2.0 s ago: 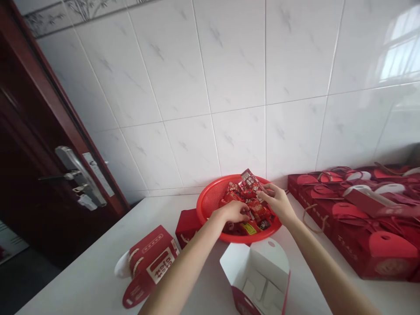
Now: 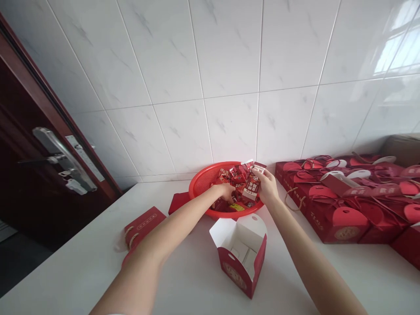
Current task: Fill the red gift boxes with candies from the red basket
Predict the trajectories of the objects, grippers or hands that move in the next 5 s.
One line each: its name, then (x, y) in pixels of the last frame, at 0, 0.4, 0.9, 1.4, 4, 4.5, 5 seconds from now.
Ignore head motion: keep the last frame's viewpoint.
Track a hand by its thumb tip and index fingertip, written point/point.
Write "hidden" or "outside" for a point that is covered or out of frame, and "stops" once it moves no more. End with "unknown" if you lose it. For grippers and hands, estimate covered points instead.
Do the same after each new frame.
bunch of red and white candy packets: (252, 182) (253, 182) (253, 182) (250, 183) (260, 177) stops
left hand: (232, 206)/(234, 197) (232, 202)/(234, 198) (236, 175)/(231, 180) (236, 174)/(235, 168) (241, 188)/(240, 187) (225, 189)/(231, 187) (236, 203)/(243, 199)
right hand: (251, 168)/(254, 168) (252, 169)/(254, 169) (252, 169)/(255, 168) (250, 170)/(251, 169) (263, 168)/(264, 166) stops

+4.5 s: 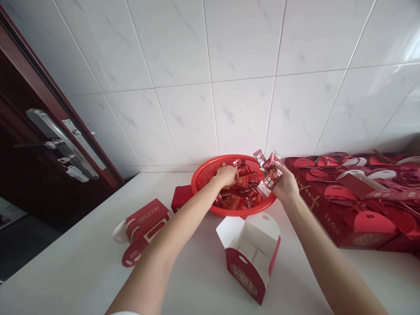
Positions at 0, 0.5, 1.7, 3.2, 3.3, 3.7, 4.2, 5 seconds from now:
red gift box with round gold emblem: (251, 257) (251, 257) (251, 257) (254, 274) (255, 274) (264, 281) (256, 273) (253, 273)
bunch of red and white candy packets: (268, 172) (267, 173) (267, 174) (252, 263) (258, 279) (275, 262) (266, 266) (259, 268)
left hand: (229, 183)/(236, 181) (241, 198)/(249, 195) (245, 181)/(243, 185) (236, 284)/(230, 248) (237, 286)/(235, 243) (241, 291)/(245, 246) (239, 284)/(242, 243) (242, 286)/(245, 230)
right hand: (272, 163)/(273, 160) (271, 162)/(273, 160) (271, 161)/(272, 160) (259, 248)/(248, 257) (260, 250)/(252, 268) (287, 202)/(245, 188) unknown

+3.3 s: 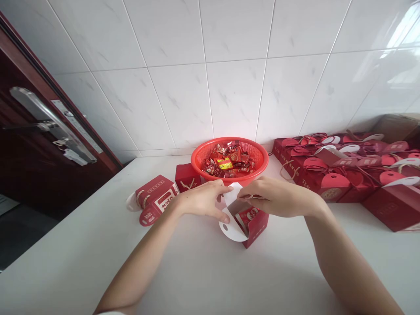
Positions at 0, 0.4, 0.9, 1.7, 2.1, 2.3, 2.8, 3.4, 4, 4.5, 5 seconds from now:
red gift box with round gold emblem: (246, 220) (253, 223) (247, 219) (244, 220) (245, 219) (246, 218) (248, 219) (254, 214) (254, 212) (257, 211) (274, 215)
bunch of red and white candy packets: (248, 215) (258, 186) (254, 201) (249, 215) (249, 211) (249, 212) (249, 215) hidden hidden hidden hidden
left hand: (233, 224)/(231, 202) (236, 227)/(238, 203) (235, 223)/(236, 200) (237, 224)/(239, 192) (235, 224)/(236, 197) (235, 225)/(236, 198) (238, 225)/(236, 203) (255, 221)/(255, 183) (250, 208)/(250, 189) (255, 207)/(256, 195) (269, 217)/(268, 203)
right hand: (250, 198)/(244, 210) (266, 147)/(238, 146) unknown

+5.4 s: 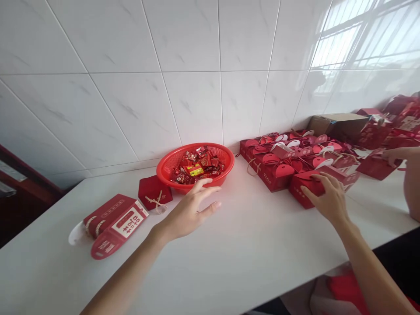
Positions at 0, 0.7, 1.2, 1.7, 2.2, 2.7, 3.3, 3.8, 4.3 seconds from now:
red gift box with rope handles: (113, 222) (113, 222) (114, 225) (137, 218) (210, 229) (223, 227) (223, 232) (215, 231) (215, 228)
left hand: (220, 202)/(221, 190) (199, 190)/(201, 176) (132, 198)/(123, 191) (145, 193)/(148, 200) (208, 194)/(207, 210) (216, 216)/(216, 210) (219, 222)/(225, 215) (201, 209)/(210, 215) (210, 232)/(208, 200)
right hand: (301, 185)/(308, 176) (298, 182)/(308, 166) (232, 200)/(227, 195) (225, 213)/(220, 198) (220, 218)/(213, 201) (227, 198)/(218, 202) (227, 201)/(220, 194) (223, 221)/(212, 218) (232, 223)/(222, 222)

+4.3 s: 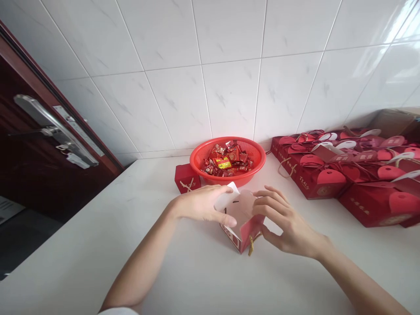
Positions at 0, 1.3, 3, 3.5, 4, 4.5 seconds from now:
red gift box with rope handles: (241, 222) (243, 213) (237, 209) stops
bunch of red and gold candy packets: hidden hidden (241, 154) (241, 151) (240, 152) (251, 144)
left hand: (237, 226)/(236, 194) (224, 229)/(235, 186) (226, 179)/(236, 174) (233, 168)/(232, 161) (233, 153)/(238, 147) (234, 167)/(242, 168)
right hand: (261, 223)/(250, 218) (258, 223)/(253, 199) (241, 147)/(241, 147) (243, 147)/(243, 145) (244, 152)/(242, 146) (254, 139)/(259, 139)

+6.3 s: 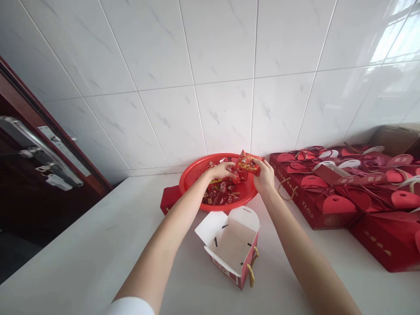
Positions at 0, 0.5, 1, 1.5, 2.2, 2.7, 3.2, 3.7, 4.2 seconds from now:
left hand: (235, 179)/(238, 171) (230, 175)/(235, 169) (236, 203)/(244, 201) (232, 177)/(237, 179) (230, 177)/(231, 171) unknown

